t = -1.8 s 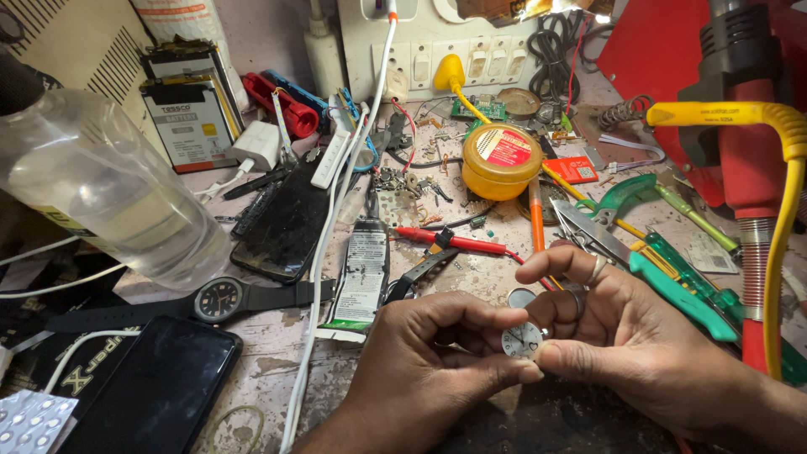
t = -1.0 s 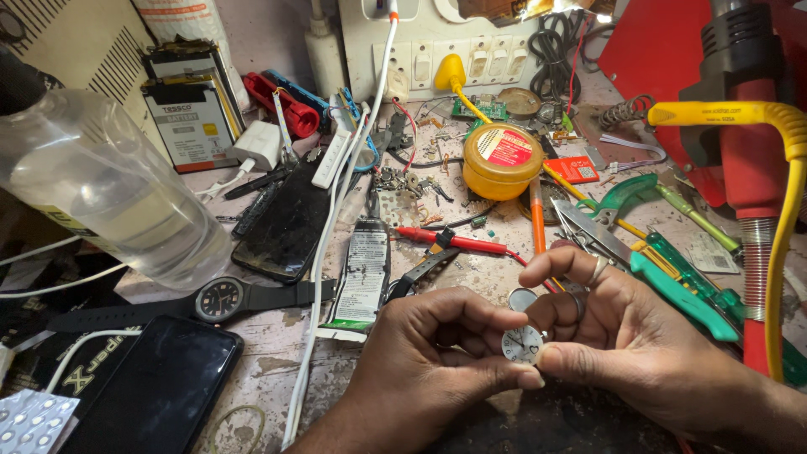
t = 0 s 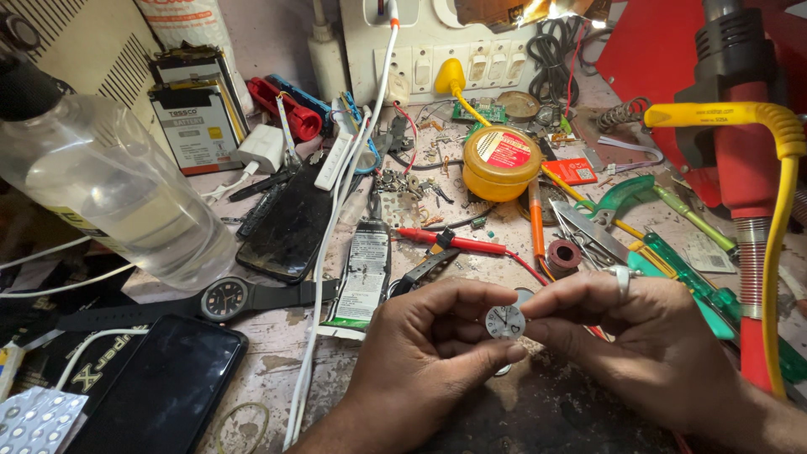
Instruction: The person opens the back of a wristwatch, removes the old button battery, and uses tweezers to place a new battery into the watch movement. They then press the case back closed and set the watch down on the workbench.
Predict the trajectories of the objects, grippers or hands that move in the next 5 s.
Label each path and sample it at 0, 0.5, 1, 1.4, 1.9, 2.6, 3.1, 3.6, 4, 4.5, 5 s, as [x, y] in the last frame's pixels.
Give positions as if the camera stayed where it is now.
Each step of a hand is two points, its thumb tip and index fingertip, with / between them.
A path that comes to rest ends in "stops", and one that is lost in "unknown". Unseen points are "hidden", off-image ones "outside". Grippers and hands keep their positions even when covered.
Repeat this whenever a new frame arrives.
watch movement with round white dial: [504, 323] [510, 332] [503, 322] [516, 316] [539, 270] [528, 285] [518, 320] [522, 304] [527, 284] [520, 293] [486, 358]
watch case with black and tan strap: [402, 286] [402, 286] [402, 286] [402, 286] [402, 286] [402, 286] [419, 277] [417, 287] [440, 356] [428, 373] [473, 370]
left hand: [517, 352]/[512, 302] [522, 362]/[517, 314] [513, 350]/[510, 302] [489, 306]/[506, 298] [459, 277]/[476, 264] [420, 254]/[415, 243] [416, 281]/[422, 249] [435, 308]/[425, 247] [430, 401]/[466, 262] [434, 381]/[475, 267] [470, 416]/[459, 303]
right hand: [544, 335]/[535, 314] [538, 337]/[536, 316] [544, 329]/[532, 311] [553, 332]/[543, 313] [571, 283]/[562, 268] [564, 297]/[553, 282] [560, 338]/[545, 322] [557, 323]/[548, 311] [564, 302]/[558, 284] [557, 313]/[550, 295] [524, 376]/[512, 365]

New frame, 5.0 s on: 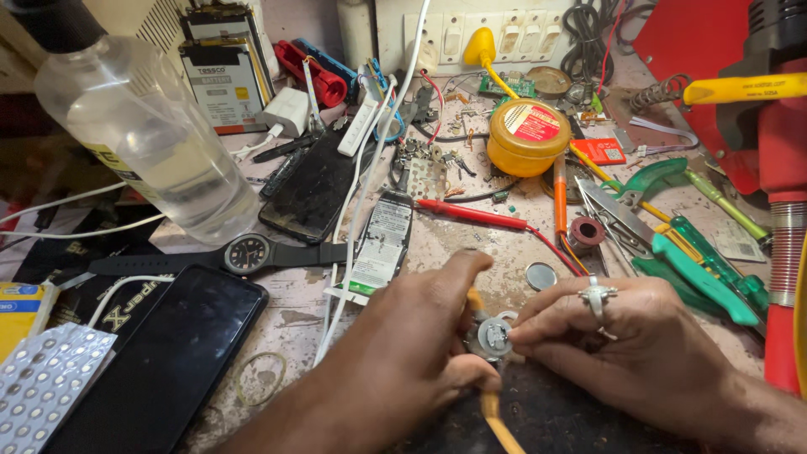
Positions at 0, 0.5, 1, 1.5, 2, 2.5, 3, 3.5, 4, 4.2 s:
watch movement with round white dial: [496, 335] [501, 348] [502, 339] [501, 334] [498, 317] [499, 297] [495, 346] [513, 345] [508, 317] [512, 322]
watch case with black and tan strap: [483, 346] [499, 352] [499, 348] [498, 348] [498, 351] [498, 351] [496, 354] [493, 368] [462, 361] [461, 358]
metal tweezers: [608, 224] [608, 224] [608, 224] [608, 224] [608, 224] [678, 237] [661, 215] [676, 218] [591, 245] [589, 246]
left hand: [477, 389]/[473, 280] [482, 378]/[494, 314] [497, 386]/[499, 325] [518, 365]/[520, 318] [517, 342]/[502, 300] [524, 321]/[504, 275] [506, 380]/[489, 341] [523, 369]/[514, 329] [519, 344]/[510, 292] [528, 354]/[514, 307]
right hand: [533, 355]/[522, 344] [538, 364]/[530, 352] [542, 358]/[529, 343] [543, 354]/[531, 341] [619, 261]/[613, 220] [661, 257]/[665, 227] [640, 236]/[628, 191] [652, 243]/[628, 259] [562, 276]/[554, 265] [550, 273]/[543, 262]

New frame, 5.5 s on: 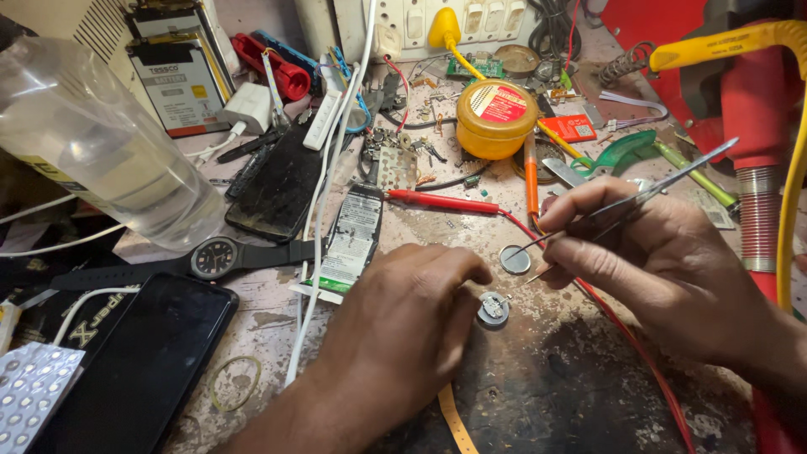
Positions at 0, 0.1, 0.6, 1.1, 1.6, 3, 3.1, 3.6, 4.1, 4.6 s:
watch movement with round white dial: [493, 309] [492, 306] [490, 310] [490, 311] [501, 313] [509, 307] [513, 305] [551, 242] [575, 249] [515, 301]
metal tweezers: [627, 206] [627, 196] [635, 185] [631, 193] [616, 241] [560, 318] [562, 311] [654, 248] [654, 229] [587, 314]
left hand: [475, 299]/[480, 280] [482, 322]/[489, 273] [487, 331]/[504, 246] [493, 336]/[499, 243] [491, 302]/[491, 249] [458, 310]/[469, 299] [464, 303]/[469, 289] [508, 330]/[511, 292] [516, 344]/[480, 305] [465, 307]/[472, 286]
right hand: [564, 254]/[547, 235] [572, 225]/[550, 218] [571, 222]/[551, 200] [560, 254]/[556, 217] [545, 296]/[545, 265] [516, 332]/[530, 291] [527, 328]/[538, 284] [576, 259]/[593, 221] [612, 249]/[606, 214] [531, 322]/[548, 272]

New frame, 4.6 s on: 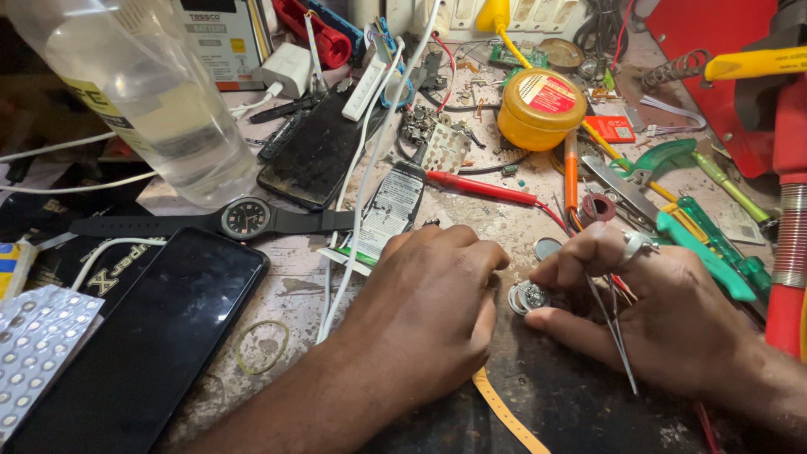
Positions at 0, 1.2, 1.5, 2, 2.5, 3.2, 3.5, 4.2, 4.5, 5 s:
metal tweezers: [610, 315] [675, 248] [678, 255] [671, 259] [639, 242] [640, 245] [640, 245] [641, 250] [640, 248] [637, 244]
left hand: [483, 298]/[490, 278] [501, 293]/[498, 290] [506, 293]/[501, 287] [503, 292]/[504, 285] [505, 295]/[502, 289] [507, 299]/[505, 289] [507, 300]/[505, 290] [507, 296]/[505, 287] [501, 297]/[502, 291] [477, 284]/[487, 287]
right hand: [543, 320]/[565, 271] [648, 235]/[594, 203] [589, 275]/[586, 255] [581, 281]/[560, 258] [575, 281]/[572, 257] [577, 286]/[576, 264] [572, 285]/[573, 263] [569, 289]/[566, 277] [565, 291]/[564, 274] [566, 289]/[566, 269]

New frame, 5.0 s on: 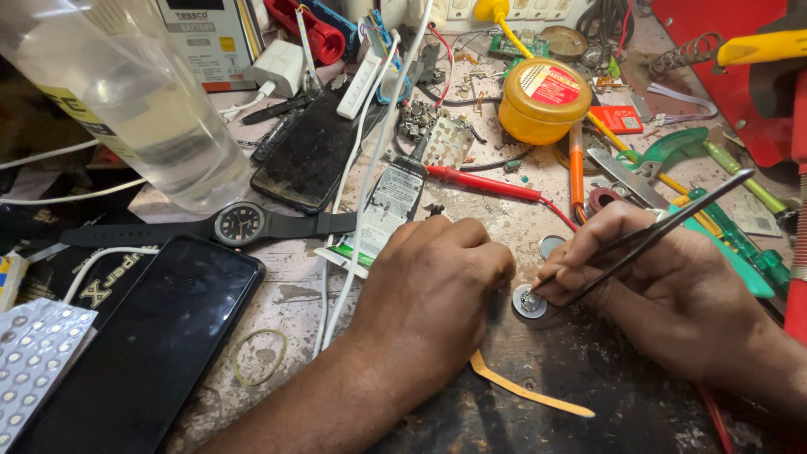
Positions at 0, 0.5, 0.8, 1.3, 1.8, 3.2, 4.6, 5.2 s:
watch movement with round white dial: [530, 301] [530, 301] [523, 296] [516, 270] [538, 264] hidden [523, 231] [519, 217]
metal tweezers: [646, 237] [631, 197] [561, 233] [670, 209] [668, 277] [653, 272] [623, 220] [569, 268]
left hand: [481, 283]/[492, 285] [544, 325]/[519, 268] [529, 318]/[508, 290] [516, 296]/[513, 255] [535, 298]/[550, 208] [531, 278]/[545, 246] [527, 246]/[527, 200] [525, 228]/[520, 194]
right hand: [573, 285]/[572, 265] [593, 259]/[584, 192] [575, 264]/[566, 213] [615, 234]/[621, 194] [566, 280]/[559, 267] [562, 271]/[554, 259] [564, 202]/[566, 187] [632, 235]/[569, 191]

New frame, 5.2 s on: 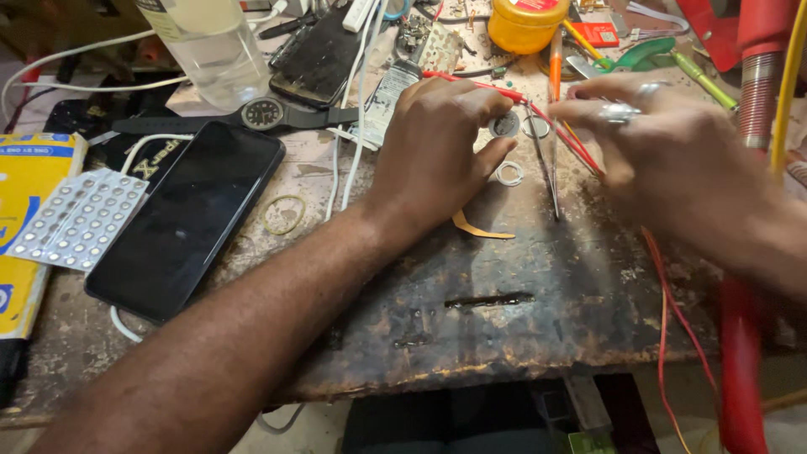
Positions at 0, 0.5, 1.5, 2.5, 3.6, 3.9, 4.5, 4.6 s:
watch movement with round white dial: [504, 124] [505, 120] [503, 118] [461, 69] [493, 134] [490, 139] [461, 107] [464, 106]
left hand: [512, 143]/[508, 110] [515, 138]/[510, 105] [513, 138]/[510, 105] [469, 93]/[455, 49] [494, 143]/[489, 104] [488, 153]/[487, 105] [465, 131]/[463, 87] [468, 133]/[463, 87]
right hand: [607, 144]/[552, 107] [477, 373]/[482, 334] [477, 350]/[482, 327] [512, 163]/[516, 149] [525, 148]/[511, 128] [530, 155]/[517, 135] [530, 308]/[508, 296] [517, 339]/[496, 329]

